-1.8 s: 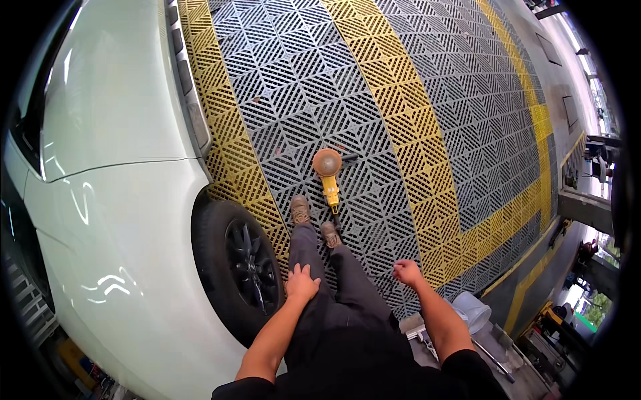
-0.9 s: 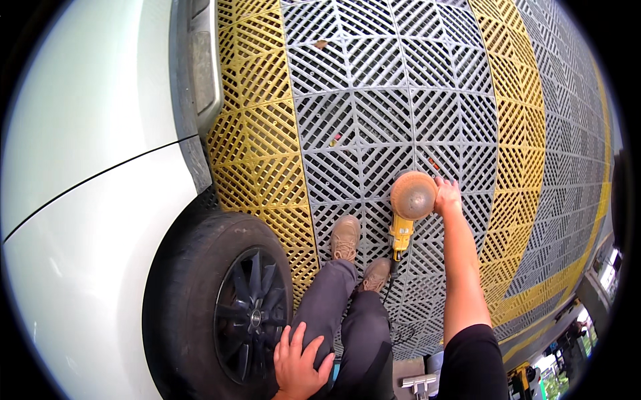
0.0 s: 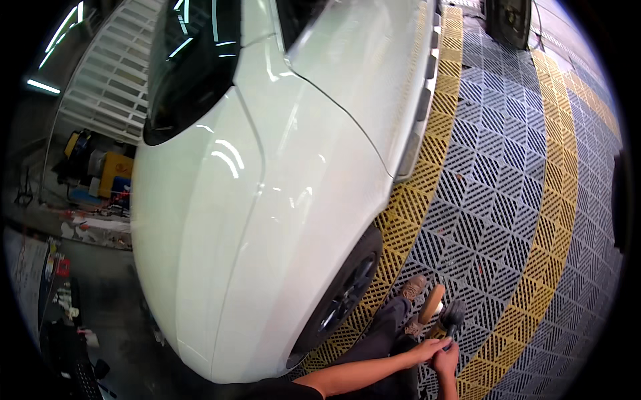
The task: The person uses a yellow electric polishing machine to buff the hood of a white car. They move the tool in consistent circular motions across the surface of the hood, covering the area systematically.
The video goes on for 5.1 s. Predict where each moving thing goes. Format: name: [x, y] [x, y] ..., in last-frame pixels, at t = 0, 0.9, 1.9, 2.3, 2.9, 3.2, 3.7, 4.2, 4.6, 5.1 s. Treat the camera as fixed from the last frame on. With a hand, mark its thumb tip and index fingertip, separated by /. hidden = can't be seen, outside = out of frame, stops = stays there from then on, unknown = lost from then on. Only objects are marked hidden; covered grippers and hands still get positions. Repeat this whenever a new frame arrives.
yellow electric polisher: [442, 325] outside [120, 392] [123, 390] [132, 369] [136, 347] [154, 279] [138, 309] [144, 254] [151, 219]
left hand: [448, 339]/[440, 352] outside [152, 396]/[154, 396] [155, 394]/[155, 393] [150, 377]/[151, 373] [142, 341]/[142, 336] [145, 275]/[147, 270] [148, 307]/[149, 303] [138, 260]/[141, 258] [140, 236]/[142, 234]
right hand: [438, 346]/[444, 346] [459, 366]/[456, 362] unknown

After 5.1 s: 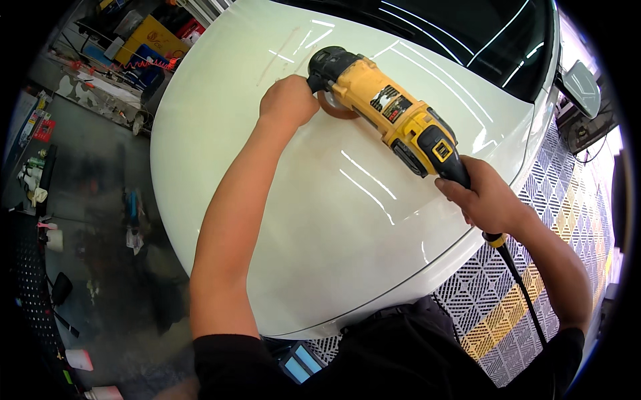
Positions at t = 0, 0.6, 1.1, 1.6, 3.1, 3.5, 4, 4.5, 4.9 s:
yellow electric polisher: [379, 99] [325, 160] [358, 87] [410, 53] [418, 102] [299, 215] [458, 91] [312, 109] [217, 211]
left hand: [304, 102]/[302, 102] [260, 164]/[261, 162] [289, 101]/[285, 102] [348, 54]/[328, 57] [334, 91]/[330, 92] [249, 210]/[245, 208] [375, 70]/[369, 70] [256, 121]/[251, 124] [199, 223]/[198, 222]
right hand: [439, 182]/[451, 188] [403, 239]/[417, 230] [443, 147]/[452, 142] [480, 120]/[484, 122] [497, 217]/[498, 173] [400, 304]/[393, 260] [521, 208]/[525, 169] [416, 195]/[409, 151] [297, 256]/[281, 224]

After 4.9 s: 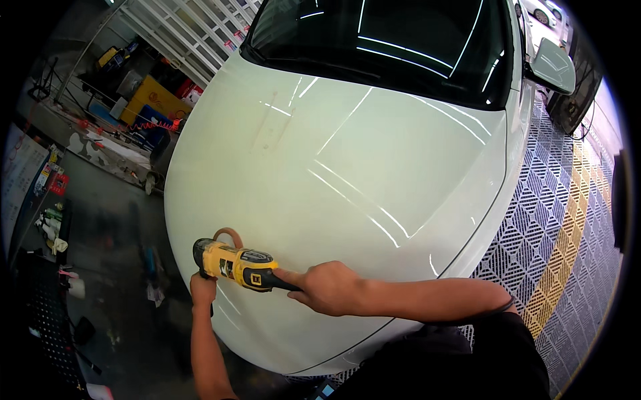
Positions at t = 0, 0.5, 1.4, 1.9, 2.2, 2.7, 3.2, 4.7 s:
yellow electric polisher: [228, 263] [285, 137] [235, 209] [268, 168] [317, 91] [275, 184] [245, 230] [235, 247]
left hand: [214, 273]/[214, 273] [246, 153]/[244, 155] [216, 226]/[215, 228] [235, 186]/[235, 189] [272, 110]/[267, 112] [241, 198]/[241, 200] [224, 247]/[223, 248] [218, 267]/[213, 274]
right hand: [295, 296]/[280, 270] [363, 180]/[355, 150] [302, 249]/[289, 220] [350, 211]/[335, 177] [395, 124]/[387, 102] [357, 241]/[345, 202] [325, 266]/[310, 238] [305, 285]/[291, 258]

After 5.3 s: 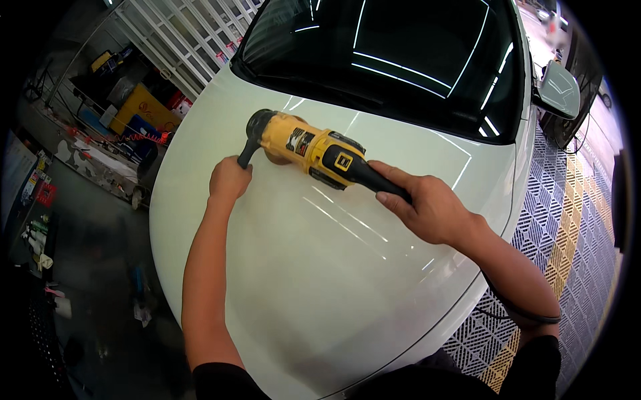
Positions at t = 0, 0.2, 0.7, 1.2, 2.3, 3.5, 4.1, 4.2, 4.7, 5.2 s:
yellow electric polisher: [298, 142] [358, 120] [336, 250] [269, 343] [333, 334] [267, 166] [181, 312] [182, 318] [250, 210] [201, 221]
left hand: [250, 167]/[240, 171] [293, 140]/[283, 142] [269, 250]/[261, 255] [231, 343]/[227, 346] [268, 326]/[260, 331] [226, 178]/[222, 179] [179, 327]/[178, 327] [180, 329]/[179, 330] [213, 224]/[212, 224] [185, 237]/[185, 237]
right hand: [383, 199]/[377, 166] [447, 192]/[439, 157] [424, 342]/[425, 302] outside/[345, 377] outside/[411, 379] [338, 236]/[339, 202] [220, 350]/[211, 327] [222, 355]/[213, 332] [316, 292]/[312, 252] [244, 275]/[240, 246]

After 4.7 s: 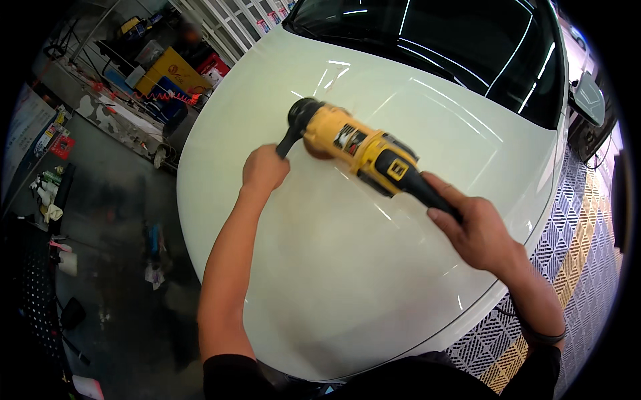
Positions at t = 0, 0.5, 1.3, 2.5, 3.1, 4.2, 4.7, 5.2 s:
yellow electric polisher: [345, 139] [269, 154] [278, 191] [254, 278] [397, 85] [349, 158] [416, 103] [298, 228]
left hand: [279, 161]/[276, 163] [234, 179]/[233, 180] [237, 216]/[236, 218] [228, 294]/[225, 297] [323, 103]/[320, 104] [282, 178]/[278, 181] [336, 114]/[332, 114] [251, 242]/[246, 246]
right hand: [432, 218]/[426, 178] [340, 204]/[334, 173] [358, 254]/[349, 216] [337, 331]/[323, 299] [475, 149]/[469, 125] [443, 237]/[436, 196] [489, 183]/[485, 154] [398, 293]/[388, 255]

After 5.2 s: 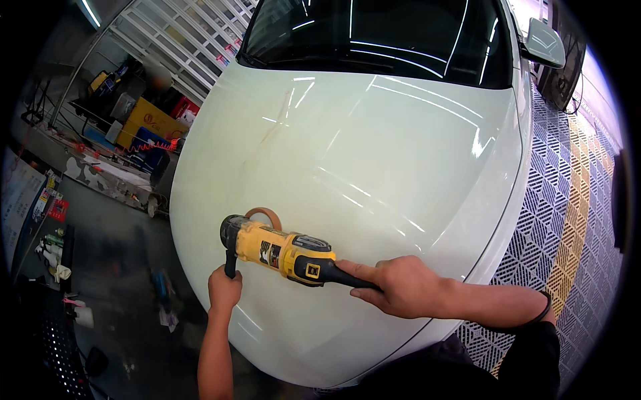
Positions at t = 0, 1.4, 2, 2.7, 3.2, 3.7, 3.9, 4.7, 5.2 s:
yellow electric polisher: [268, 248] [314, 253] [441, 106] [362, 261] [492, 150] [365, 324] [299, 334] [388, 89] [303, 226]
left hand: [237, 268]/[234, 272] [262, 268]/[258, 273] [355, 118]/[350, 118] [294, 268]/[287, 273] [400, 143]/[394, 144] [297, 322]/[289, 325] [259, 339]/[256, 342] [321, 106]/[315, 107] [254, 241]/[250, 244]
right hand: [363, 291]/[346, 257] [412, 318]/[401, 278] [513, 191]/[509, 158] [452, 334]/[448, 297] [540, 251]/[541, 218] [439, 383]/[437, 357] [387, 385]/[375, 358] [472, 154]/[465, 127] [398, 299]/[386, 261]

